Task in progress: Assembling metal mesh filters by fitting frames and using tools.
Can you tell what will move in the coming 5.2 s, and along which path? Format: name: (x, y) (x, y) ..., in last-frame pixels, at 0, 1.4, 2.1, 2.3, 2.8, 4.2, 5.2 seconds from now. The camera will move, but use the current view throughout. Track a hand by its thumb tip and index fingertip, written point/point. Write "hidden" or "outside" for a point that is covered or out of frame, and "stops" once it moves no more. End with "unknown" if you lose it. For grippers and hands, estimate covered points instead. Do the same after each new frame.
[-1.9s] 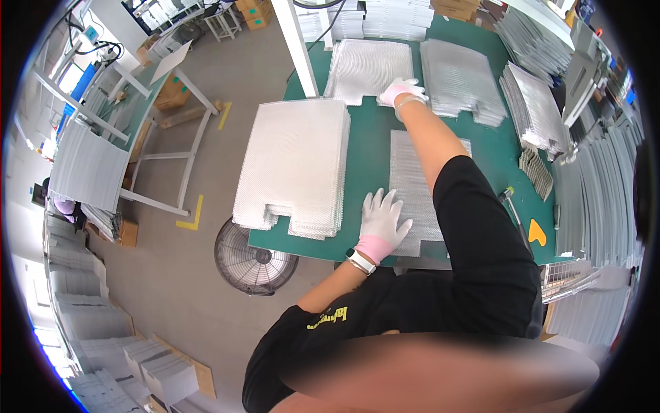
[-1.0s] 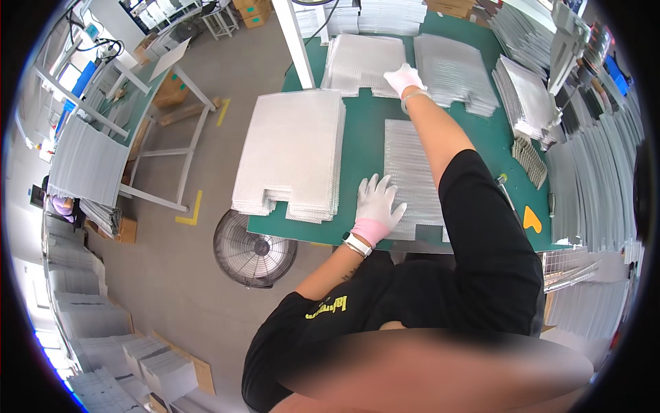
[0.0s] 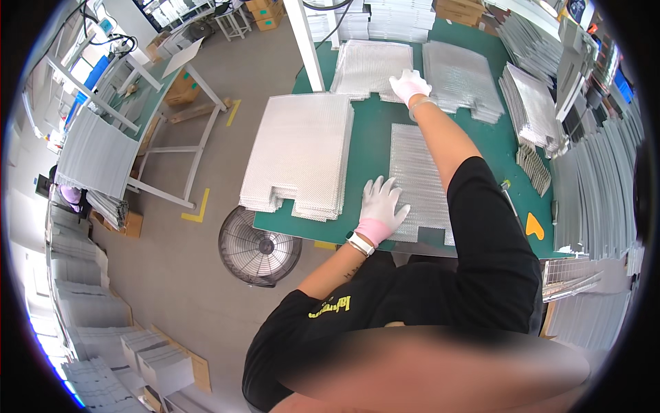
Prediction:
fine metal mesh sheet: (373, 68) (372, 68) (372, 58) (367, 60) (372, 62) (419, 50) (437, 180)
right hand: (390, 80)/(405, 76) (389, 71)/(409, 64) (407, 57)/(400, 56) (404, 58)/(396, 57) (406, 63)/(412, 65) (450, 83)/(445, 70) (465, 218)/(473, 198)

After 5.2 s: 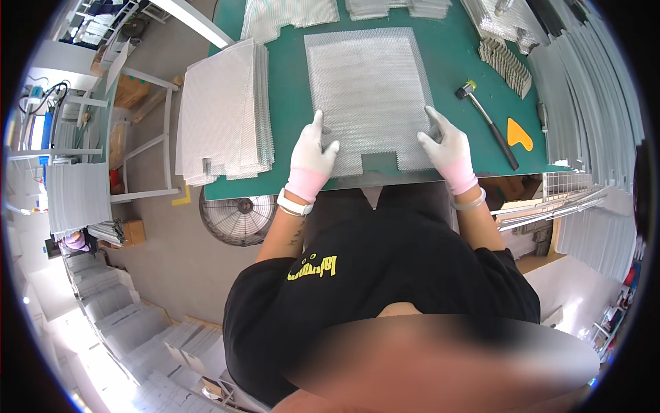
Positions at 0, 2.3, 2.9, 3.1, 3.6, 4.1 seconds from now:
coarse metal mesh sheet: outside outside outside outside (344, 53) (371, 91)
left hand: (337, 144)/(318, 112) (363, 131)/(347, 98) (369, 137)/(361, 109) (368, 138)/(362, 112) (336, 106)/(319, 87) (352, 137)/(325, 105)
right hand: (423, 135)/(429, 109) (528, 19)/(539, 19) outside outside (410, 125)/(435, 82) (418, 127)/(438, 84)

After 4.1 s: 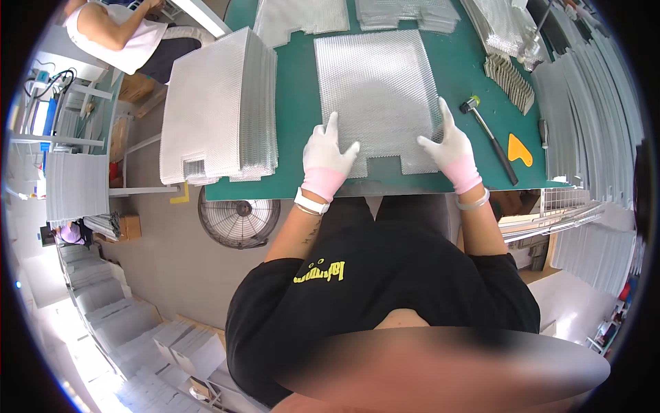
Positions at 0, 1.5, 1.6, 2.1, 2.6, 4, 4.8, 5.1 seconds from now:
coarse metal mesh sheet: (377, 101) (386, 135) (383, 136) (383, 136) (383, 136) (379, 137) (387, 156) (388, 155)
gray-green plastic latch plate: hidden (535, 106) (539, 110) (380, 227) (393, 200) (395, 198) (428, 209) (422, 210)
left hand: (356, 146)/(332, 113) (364, 176)/(351, 142) (375, 195)/(363, 160) (377, 231)/(378, 228) (365, 193)/(374, 194) (385, 226)/(392, 220) (418, 203)/(426, 175) (418, 204)/(427, 177)
right hand: (422, 140)/(444, 98) (537, 111)/(540, 102) (535, 115)/(537, 105) (390, 244)/(389, 216) (399, 200)/(394, 196) (405, 205)/(399, 200) (433, 200)/(425, 199) (435, 195)/(425, 196)

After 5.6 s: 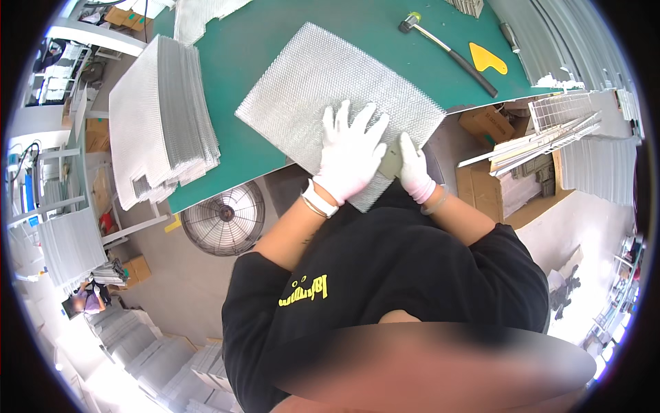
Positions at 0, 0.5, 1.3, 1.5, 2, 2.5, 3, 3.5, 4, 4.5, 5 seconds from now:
coarse metal mesh sheet: (337, 105) (305, 70) (305, 70) (305, 70) (305, 70) (305, 70) (296, 46) (295, 43) (295, 44) (308, 27) (221, 15)
gray-green plastic latch plate: (392, 159) (327, 118) (327, 118) (327, 118) (327, 118) (327, 118) (305, 93) (308, 86) (311, 82) (335, 82) (295, 138)
bendable metal frame strip: hidden (545, 147) (458, 155) (376, 188) (433, 237) (434, 223) (434, 223) (437, 218) (440, 209) (437, 218) (411, 236)
left hand: (382, 146)/(382, 115) (350, 154)/(363, 130) (380, 175)/(392, 159) (190, 235)/(222, 206) (268, 206)/(298, 205) (346, 170)/(357, 157) (362, 73)/(369, 64) (363, 60)/(368, 57) (242, 129)/(237, 118) (261, 126)/(244, 103) (197, 231)/(179, 196)
right hand: (400, 135)/(388, 136) (464, 169)/(458, 154) (362, 218)/(351, 211) (474, 144)/(459, 139) (497, 16)/(478, 28) (395, 83)/(382, 95) (403, 126)/(397, 95) (398, 117)/(392, 87) (366, 64)/(367, 63) (402, 75)/(400, 67) (399, 111)/(374, 40)

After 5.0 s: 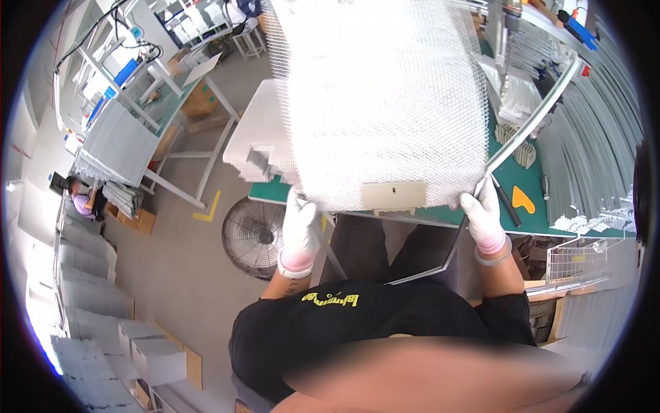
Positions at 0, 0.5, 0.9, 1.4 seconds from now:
coarse metal mesh sheet: (384, 98) (395, 23) (426, 29) (420, 38)
gray-green plastic latch plate: (394, 194) (409, 120) (429, 110) (420, 116)
bendable metal frame strip: (444, 267) (454, 219) (450, 204) (448, 194)
left hand: (311, 203)/(309, 177) (318, 125)/(314, 122) (347, 110)/(338, 106) (351, 110)/(343, 96)
right hand: (461, 195)/(462, 157) (486, 117)/(483, 88) (489, 108)/(488, 102) (479, 117)/(484, 123)

